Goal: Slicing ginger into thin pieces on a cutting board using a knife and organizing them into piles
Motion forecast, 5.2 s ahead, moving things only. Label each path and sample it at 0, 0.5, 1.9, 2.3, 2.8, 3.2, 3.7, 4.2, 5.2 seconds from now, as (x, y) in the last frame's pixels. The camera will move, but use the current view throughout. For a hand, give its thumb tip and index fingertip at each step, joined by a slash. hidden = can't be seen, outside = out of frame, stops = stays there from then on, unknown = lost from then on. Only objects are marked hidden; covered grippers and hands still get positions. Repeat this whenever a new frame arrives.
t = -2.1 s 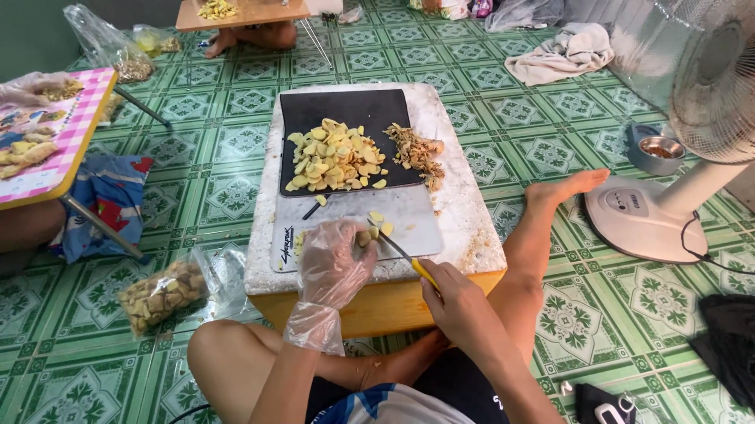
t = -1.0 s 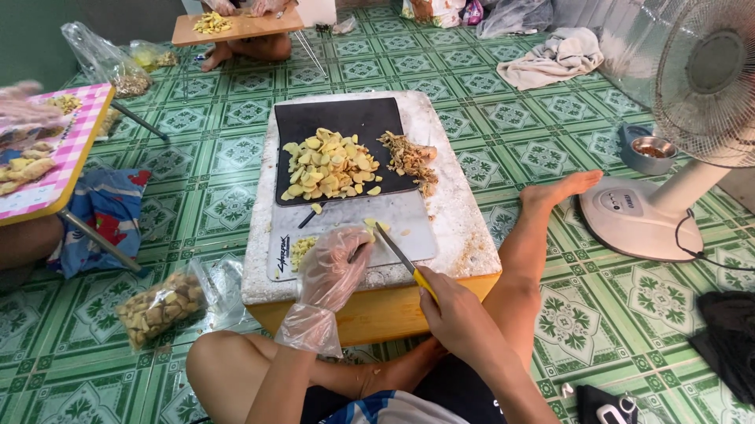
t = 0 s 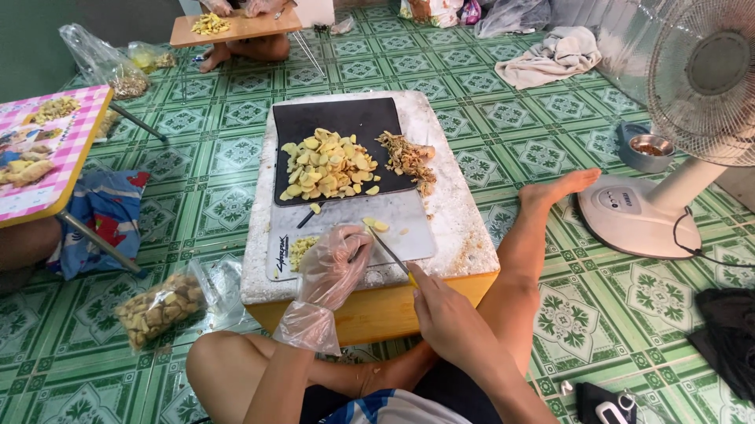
yellow-handled knife: (402, 266) (390, 255) (384, 251) (381, 253) (387, 255) (378, 252) stops
right hand: (419, 299)/(410, 265) (413, 304)/(403, 259) (404, 295)/(394, 253) (402, 294)/(390, 251) (408, 292)/(396, 256) (404, 291)/(386, 251) (404, 293)/(393, 256) (402, 289)/(389, 247) (401, 287)/(390, 251)

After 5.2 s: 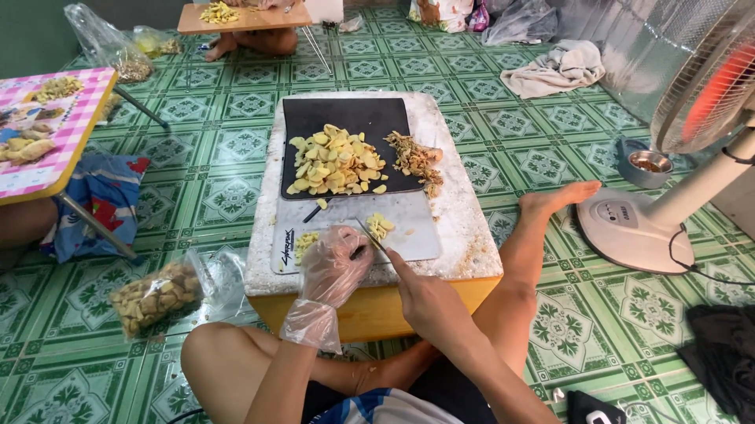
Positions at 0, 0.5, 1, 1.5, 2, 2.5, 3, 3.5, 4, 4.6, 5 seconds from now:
yellow-handled knife: (383, 250) (385, 250) (372, 243) (406, 240) (402, 246) (395, 240) (387, 236) (390, 238) (394, 241) (408, 262) (407, 253)
left hand: (366, 249)/(365, 246) (373, 251)/(364, 255) (372, 250)/(365, 253) (373, 244)/(372, 232) (379, 239)/(381, 233) stops
right hand: (403, 286)/(393, 250) (403, 279)/(388, 251) (399, 282)/(381, 251) (420, 269)/(410, 245) (419, 275)/(409, 250) (415, 271)/(404, 246) (408, 270)/(394, 244) (406, 267)/(399, 247) (409, 276)/(402, 251) (432, 296)/(420, 262) (425, 287)/(415, 254)

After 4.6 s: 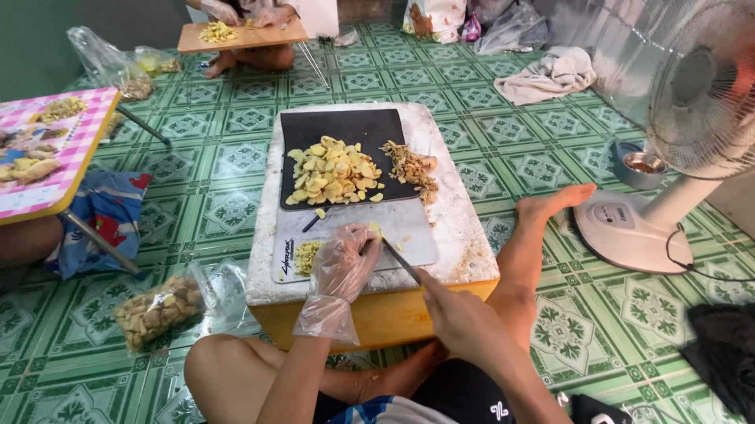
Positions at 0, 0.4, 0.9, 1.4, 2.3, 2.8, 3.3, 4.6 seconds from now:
yellow-handled knife: (408, 267) (406, 259) (394, 251) (409, 262) (436, 252) (435, 255) (429, 258) (405, 252)
small bunch of ginger slices: (374, 232) (373, 229) (372, 230) (371, 229) (389, 233) hidden hidden (387, 241)
left hand: (375, 243)/(375, 239) (377, 243)/(377, 239) (373, 243)/(375, 238) (379, 243)/(369, 222) (403, 234)/(394, 232) (402, 231)/(393, 241) (399, 235)/(372, 228) (388, 248)/(387, 255)
right hand: (432, 301)/(420, 268) (425, 293)/(414, 259) (414, 299)/(404, 254) (428, 285)/(414, 258) (452, 275)/(441, 253) (453, 276)/(441, 254) (444, 285)/(434, 262) (429, 286)/(413, 257)

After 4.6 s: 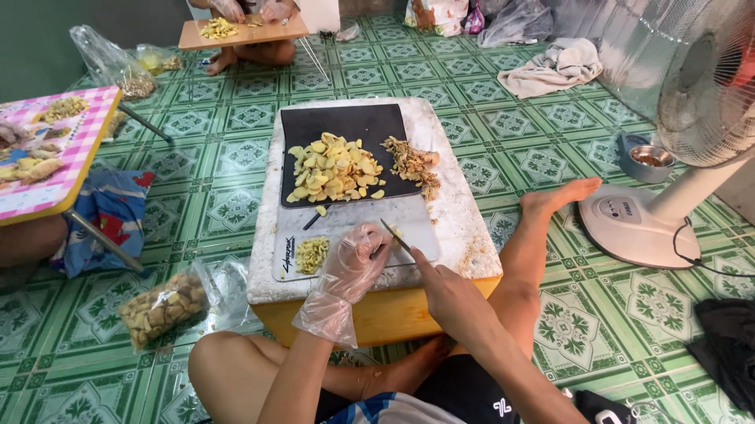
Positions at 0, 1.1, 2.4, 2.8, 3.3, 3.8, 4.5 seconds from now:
yellow-handled knife: (407, 247) (398, 249) (448, 245) (449, 238) (445, 227) (446, 230) (429, 235)
left hand: (390, 243)/(389, 251) (381, 249)/(381, 248) (424, 251)/(401, 204) (407, 221)/(404, 214) (370, 237)/(308, 211) (321, 221)/(317, 224) (371, 228)/(368, 222)
right hand: (431, 281)/(415, 253) (422, 291)/(407, 254) (463, 270)/(454, 245) (459, 257)/(454, 232) (454, 248)/(449, 222) (453, 249)/(448, 222) (441, 264)/(432, 231)

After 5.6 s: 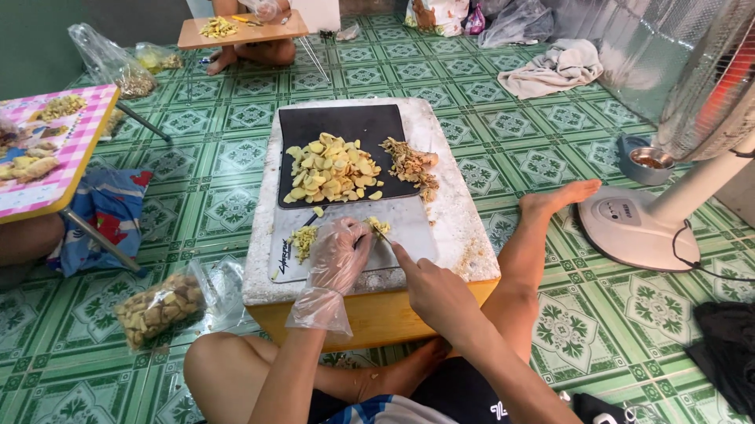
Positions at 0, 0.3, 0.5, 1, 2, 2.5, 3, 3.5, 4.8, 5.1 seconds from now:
yellow-handled knife: (388, 241) (394, 241) (389, 242) (389, 244) (393, 246) (387, 244) (404, 237) (429, 241) (402, 241) (421, 241)
left hand: (371, 233)/(369, 237) (367, 228)/(369, 234) (368, 232)/(369, 234) (367, 239)/(370, 237) (377, 238)/(375, 243) (369, 238)/(368, 248) (401, 235)/(373, 208) (392, 238)/(389, 242) (381, 235)/(385, 233) (376, 226)/(378, 211)
right hand: (415, 274)/(399, 249) (420, 276)/(403, 244) (418, 277)/(401, 249) (418, 280)/(401, 252) (416, 278)/(404, 254) (408, 270)/(396, 247) (424, 263)/(412, 242) (443, 263)/(434, 233) (426, 274)/(412, 247) (434, 272)/(426, 243)

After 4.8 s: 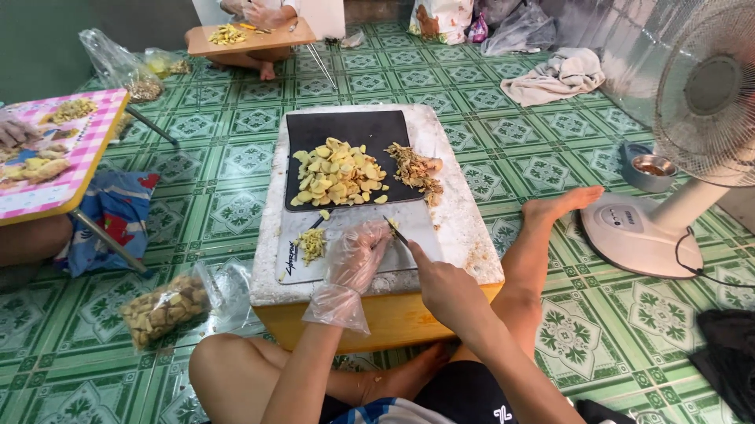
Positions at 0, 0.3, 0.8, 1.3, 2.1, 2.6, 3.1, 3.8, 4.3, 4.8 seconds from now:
yellow-handled knife: (405, 241) (423, 242) (403, 247) (431, 250) (464, 254) (463, 232) (429, 220) (434, 220) stops
left hand: (384, 235)/(388, 233) (380, 226)/(382, 211) (379, 228)/(388, 214) (409, 238)/(407, 212) (405, 243)/(400, 242) (395, 256)/(404, 239) (390, 279)/(409, 241) (395, 257)/(409, 220) (409, 244)/(415, 230) (368, 239)/(374, 223)
right hand: (427, 275)/(414, 248) (436, 273)/(428, 244) (418, 272)/(409, 243) (461, 269)/(439, 254) (491, 276)/(474, 256) (454, 239)/(452, 219) (429, 233)/(425, 211) (435, 232)/(432, 210) stops

